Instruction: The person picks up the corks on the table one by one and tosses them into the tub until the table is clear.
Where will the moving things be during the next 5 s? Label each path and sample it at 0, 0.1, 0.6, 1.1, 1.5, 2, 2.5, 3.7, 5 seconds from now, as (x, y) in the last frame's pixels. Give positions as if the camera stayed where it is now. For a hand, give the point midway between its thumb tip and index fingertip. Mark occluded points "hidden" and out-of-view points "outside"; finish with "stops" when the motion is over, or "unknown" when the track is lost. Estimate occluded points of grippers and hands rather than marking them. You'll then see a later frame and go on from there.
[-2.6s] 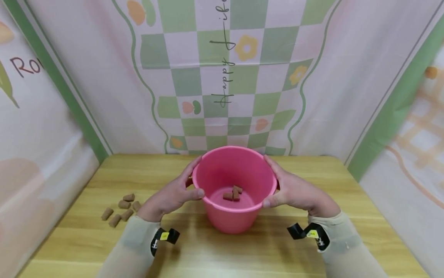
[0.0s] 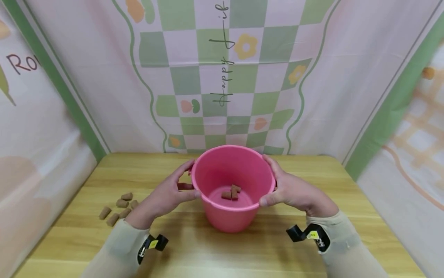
left hand: (209, 174) (205, 173) (178, 164) (163, 171) (153, 176) (145, 183) (131, 188) (115, 208) (114, 206)

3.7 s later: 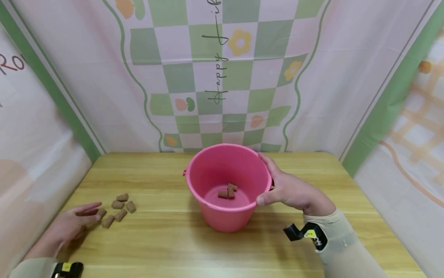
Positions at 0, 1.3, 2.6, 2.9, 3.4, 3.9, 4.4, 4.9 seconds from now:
small brown cork: (101, 213) (100, 212) (106, 195) (115, 189) (127, 182) (139, 177) (151, 173) (165, 172)
left hand: (110, 210) (109, 208) (116, 193) (125, 186) (139, 180) (149, 175) (161, 171) (175, 170)

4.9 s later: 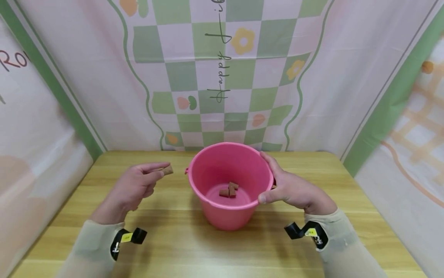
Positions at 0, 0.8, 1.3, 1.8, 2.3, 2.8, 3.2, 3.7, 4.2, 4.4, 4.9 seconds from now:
small brown cork: (167, 170) (181, 162) (197, 165) (202, 168) (208, 176) (222, 199) stops
left hand: (177, 168) (192, 161) (207, 164) (213, 167) (214, 165) (212, 167) (207, 165) (195, 163) (183, 168) (174, 170) (152, 181)

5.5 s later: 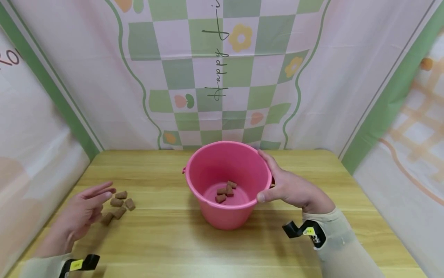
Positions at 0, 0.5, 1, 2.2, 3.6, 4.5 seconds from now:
small brown cork: (107, 219) (107, 219) (107, 219) (108, 216) (107, 212) (106, 204)
left hand: (122, 188) (119, 197) (120, 210) (119, 210) (118, 208) (118, 204)

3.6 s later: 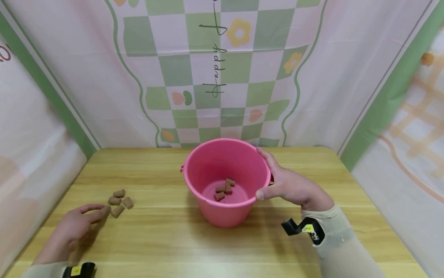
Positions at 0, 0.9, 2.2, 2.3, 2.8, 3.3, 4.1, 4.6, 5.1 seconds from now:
small brown cork: (104, 212) (102, 204) (137, 178) (141, 177) (154, 169) (168, 160) (189, 159) (199, 160) (201, 161)
left hand: (115, 207) (115, 203) (147, 178) (152, 176) (164, 168) (179, 158) (201, 158) (210, 161) (212, 162)

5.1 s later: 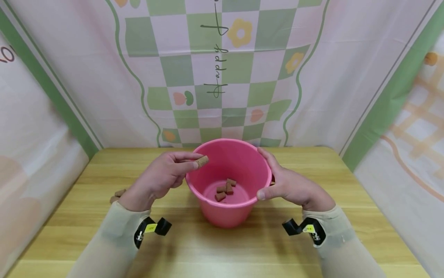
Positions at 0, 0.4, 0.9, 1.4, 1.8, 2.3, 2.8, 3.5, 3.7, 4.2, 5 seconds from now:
small brown cork: (202, 161) (210, 179) (231, 201) stops
left hand: (213, 162) (211, 160) (210, 159) (206, 158) (201, 158) (182, 160) (156, 165) (125, 177) (119, 180) (118, 190) (121, 196)

